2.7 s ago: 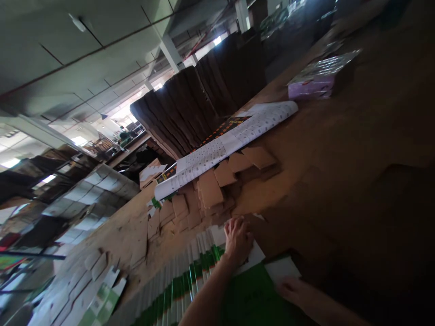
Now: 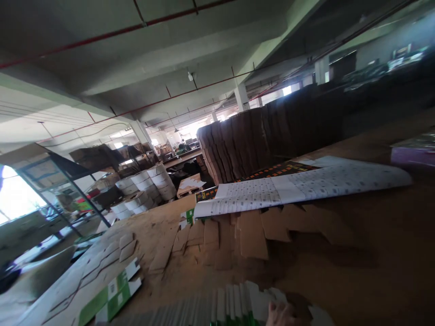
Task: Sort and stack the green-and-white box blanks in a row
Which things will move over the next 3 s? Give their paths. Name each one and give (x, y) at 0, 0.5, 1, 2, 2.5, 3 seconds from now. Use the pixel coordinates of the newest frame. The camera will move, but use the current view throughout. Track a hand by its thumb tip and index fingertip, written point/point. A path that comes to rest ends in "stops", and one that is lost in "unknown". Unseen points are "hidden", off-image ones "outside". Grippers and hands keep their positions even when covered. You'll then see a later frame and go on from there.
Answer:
left hand: outside (285, 289)/(272, 260) (296, 321)/outside outside (285, 283)/(282, 271) outside

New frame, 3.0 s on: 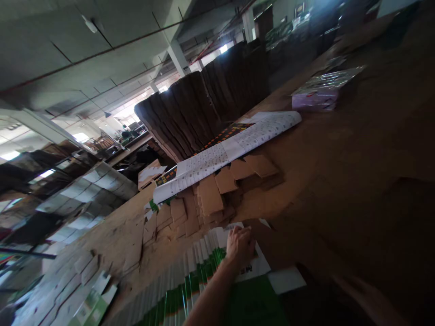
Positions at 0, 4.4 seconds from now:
left hand: (252, 240)/(255, 243) (251, 231)/(256, 229)
right hand: (329, 266)/(328, 280) (298, 277)/(288, 274)

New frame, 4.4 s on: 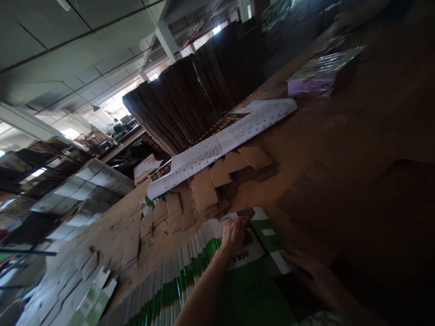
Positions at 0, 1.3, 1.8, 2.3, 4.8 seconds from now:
green-and-white box blank: hidden (255, 291) (273, 263) (315, 238) hidden
left hand: (245, 224)/(250, 221) (255, 238)/(252, 229) (241, 215)/(230, 199) (248, 226)/(253, 224) (248, 221)/(252, 221)
right hand: (288, 266)/(280, 262) (337, 246)/(321, 227) (284, 244)/(274, 232) (321, 245)/(320, 254) (311, 250)/(308, 253)

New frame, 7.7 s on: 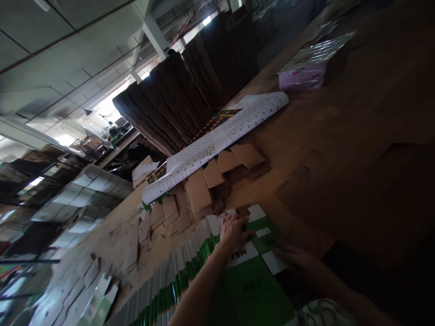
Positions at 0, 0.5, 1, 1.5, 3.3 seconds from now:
green-and-white box blank: hidden (254, 279) (265, 261) (304, 230) hidden
left hand: (254, 231)/(250, 222) (261, 235)/(254, 223) (248, 212)/(243, 198) (247, 216)/(249, 215) (250, 217)/(253, 219)
right hand: (285, 264)/(270, 250) (333, 228)/(313, 212) unknown

